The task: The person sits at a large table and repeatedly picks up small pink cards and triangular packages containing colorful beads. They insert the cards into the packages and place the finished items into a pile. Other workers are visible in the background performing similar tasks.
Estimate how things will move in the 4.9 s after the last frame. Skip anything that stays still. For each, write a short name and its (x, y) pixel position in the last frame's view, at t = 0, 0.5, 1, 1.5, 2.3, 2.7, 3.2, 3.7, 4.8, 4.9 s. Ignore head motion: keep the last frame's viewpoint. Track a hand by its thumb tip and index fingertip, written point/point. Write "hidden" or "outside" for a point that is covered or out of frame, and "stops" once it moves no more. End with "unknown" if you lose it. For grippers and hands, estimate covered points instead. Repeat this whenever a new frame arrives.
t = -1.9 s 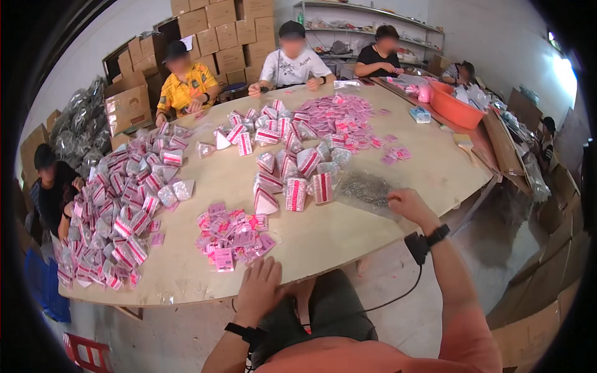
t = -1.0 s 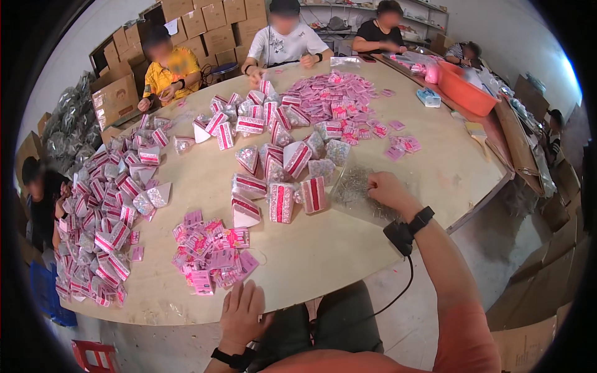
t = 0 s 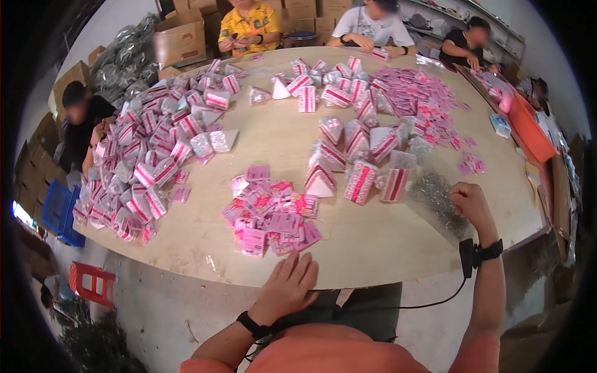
small pink card: (311, 232) (311, 232) hidden hidden (330, 263) (345, 260) (346, 278) (344, 288) (367, 273) (369, 275)
left hand: (313, 290)/(313, 264) (316, 279)/(313, 261) (312, 230)/(313, 212) (303, 208)/(301, 206) (327, 251)/(330, 246) (337, 251)/(334, 244) (337, 263)/(337, 250) (323, 271)/(326, 260) (317, 153)/(298, 145) (322, 153)/(304, 153)
right hand: (453, 197)/(452, 200) (364, 231)/(363, 230) (361, 235)/(361, 236) (359, 236)/(359, 237) (357, 235)/(358, 234) (346, 243)/(348, 242) (342, 254)/(336, 259) (335, 264)/(332, 269) (370, 244)/(365, 244) (372, 244)/(368, 243)

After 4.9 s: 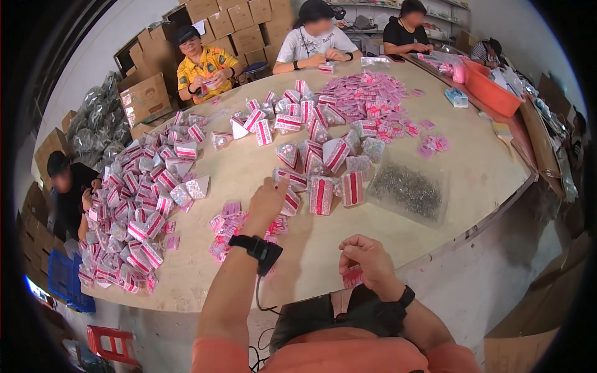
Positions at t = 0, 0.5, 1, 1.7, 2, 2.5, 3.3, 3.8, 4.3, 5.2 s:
wrapped cake-slice package: (290, 201) (275, 203) (265, 226) (251, 236) (254, 236) (258, 237) (260, 240) (260, 238) (257, 237) (251, 245)
small metal pin: hidden hidden (296, 248) (272, 249) (274, 250) (280, 248) (285, 244) hidden hidden hidden
left hand: (284, 179)/(270, 183) (253, 200)/(264, 190) (272, 251)/(251, 216) (272, 258)/(227, 229) (275, 259)/(228, 230) (279, 261)/(233, 232) (277, 260)/(236, 234) (275, 257)/(242, 232) (268, 261)/(246, 235) (265, 262)/(236, 235)
right hand: (346, 248)/(342, 248) (349, 251)/(345, 250) (300, 253)/(293, 243) (281, 256)/(275, 245) (284, 256)/(279, 247) (293, 250)/(287, 249) (295, 243)/(291, 243) (293, 238)/(291, 245) (285, 243)/(285, 249) (281, 244)/(281, 248)

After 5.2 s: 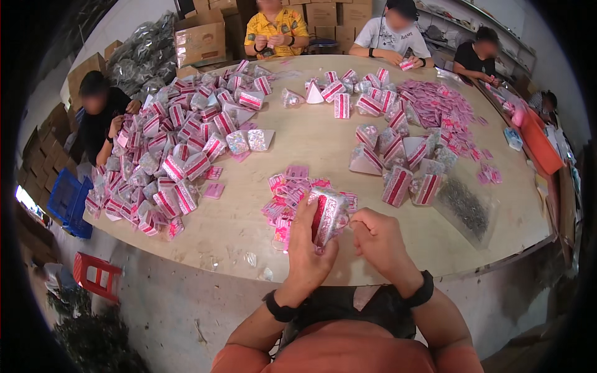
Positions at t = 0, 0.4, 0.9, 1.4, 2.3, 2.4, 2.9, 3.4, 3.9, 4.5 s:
wrapped cake-slice package: (327, 216) (330, 219) (199, 141) hidden hidden hidden hidden hidden hidden hidden
small pink card: hidden (362, 253) (221, 127) hidden hidden hidden hidden hidden hidden hidden
small pink card: hidden hidden (297, 240) (297, 240) (301, 233) (300, 232) (304, 225) (341, 231) (353, 245) (372, 246)
left hand: (331, 238)/(315, 201) (333, 240)/(317, 203) (194, 159)/(189, 150) (303, 252)/(285, 213) (304, 241)/(300, 220) (302, 241)/(299, 219) (307, 238)/(299, 209) (337, 247)/(335, 219) (351, 259)/(354, 231) (351, 263)/(360, 243)
right hand: (357, 223)/(354, 227) (347, 224)/(352, 220) (377, 235)/(372, 234) (465, 209)/(462, 208) (475, 203)/(475, 205) (474, 202)/(475, 204) (477, 194)/(472, 199) (426, 214)/(417, 224) (390, 231)/(382, 244) (391, 238)/(391, 255)

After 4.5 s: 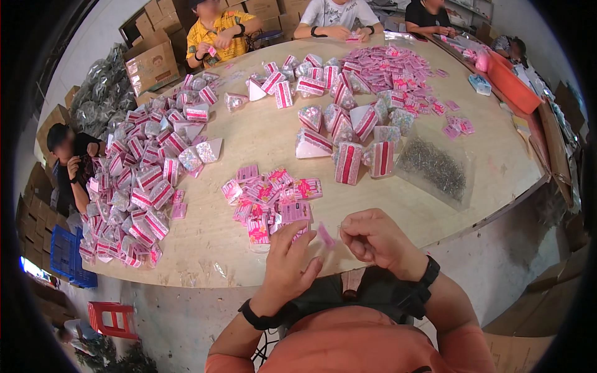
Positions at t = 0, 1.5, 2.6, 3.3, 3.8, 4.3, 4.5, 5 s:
wrapped cake-slice package: (348, 163) (348, 163) (348, 163) (348, 163) (348, 163) (348, 163) (350, 162) (358, 174)
small pink card: (325, 235) (329, 243) (353, 280) hidden hidden (389, 246) (383, 239) (381, 241)
small metal pin: (340, 229) (327, 230) (331, 248) (332, 241) hidden hidden hidden hidden
left hand: (313, 254)/(313, 234) (319, 232)/(317, 237) (327, 250)/(321, 248) (327, 233)/(326, 243) (349, 202)/(345, 206) (355, 167)/(337, 135) (343, 186)/(345, 149) (361, 189)/(344, 159)
right hand: (344, 222)/(348, 241) (334, 232)/(328, 228) (337, 248)/(335, 251) (334, 248)/(338, 240) (369, 227)/(368, 223) (397, 213)/(393, 212) (393, 216)/(388, 215) (390, 218)/(386, 217)

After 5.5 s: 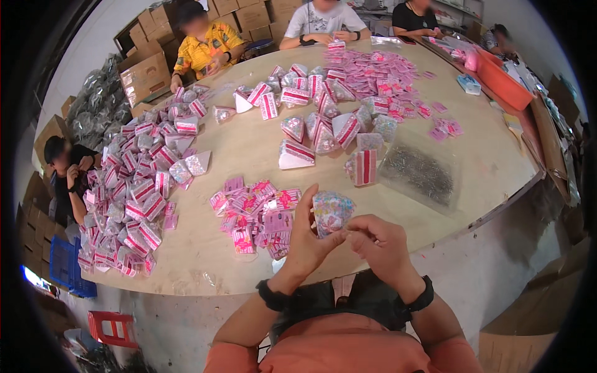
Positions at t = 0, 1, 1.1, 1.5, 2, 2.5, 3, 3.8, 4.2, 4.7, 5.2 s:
wrapped cake-slice package: (331, 213) (273, 229) (274, 229) (279, 227) (283, 228) (289, 227) (292, 227) (296, 226) (310, 229) (168, 195) (165, 201)
small pink card: hidden hidden hidden hidden hidden hidden hidden hidden (346, 251) (191, 186) (181, 190)
small metal pin: (347, 230) (299, 242) (299, 241) (305, 241) hidden hidden hidden hidden hidden hidden hidden
left hand: (348, 233)/(315, 186) (303, 244)/(255, 210) (304, 245)/(255, 211) (307, 246)/(257, 213) (306, 245)/(259, 216) (308, 247)/(264, 218) (308, 247)/(268, 218) (308, 247)/(274, 218) (313, 245)/(280, 213) (171, 209)/(159, 199) (263, 256)/(246, 231)
right hand: (352, 234)/(349, 228) (306, 246)/(304, 241) (308, 245)/(305, 241) (312, 245)/(311, 241) (321, 245)/(316, 241) (325, 245)/(318, 241) (325, 241)/(322, 240) (319, 237)/(323, 233) (320, 236)/(324, 229) (393, 172)/(390, 172) (431, 176)/(431, 169)

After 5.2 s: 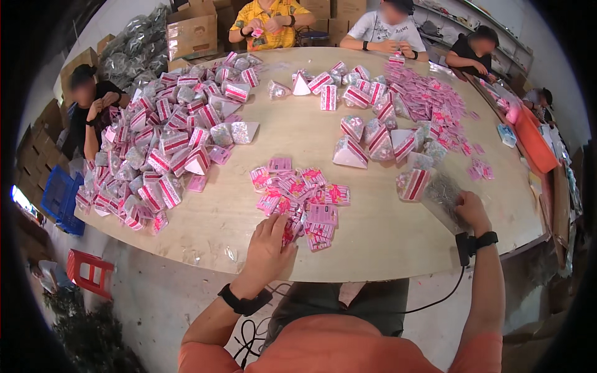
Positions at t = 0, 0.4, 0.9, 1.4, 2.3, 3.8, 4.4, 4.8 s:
small pink card: hidden hidden hidden hidden (315, 179) (359, 246) (359, 252) (353, 251)
pile of pink cards: (300, 198) (299, 203) (315, 204) (313, 209) (334, 205) stops
left hand: (292, 244)/(284, 215) (263, 186)/(255, 169) (290, 180)/(287, 161) (294, 175)/(285, 160) (305, 172)/(308, 172) (347, 237)/(354, 231) (348, 241)/(354, 234) (341, 242)/(348, 235)
right hand: (459, 209)/(460, 203) (467, 200)/(468, 198) (463, 207)/(463, 204) (463, 208)/(463, 205) (463, 201)/(464, 201) (411, 219)/(407, 218) (378, 237)/(373, 236) (392, 236)/(387, 237)

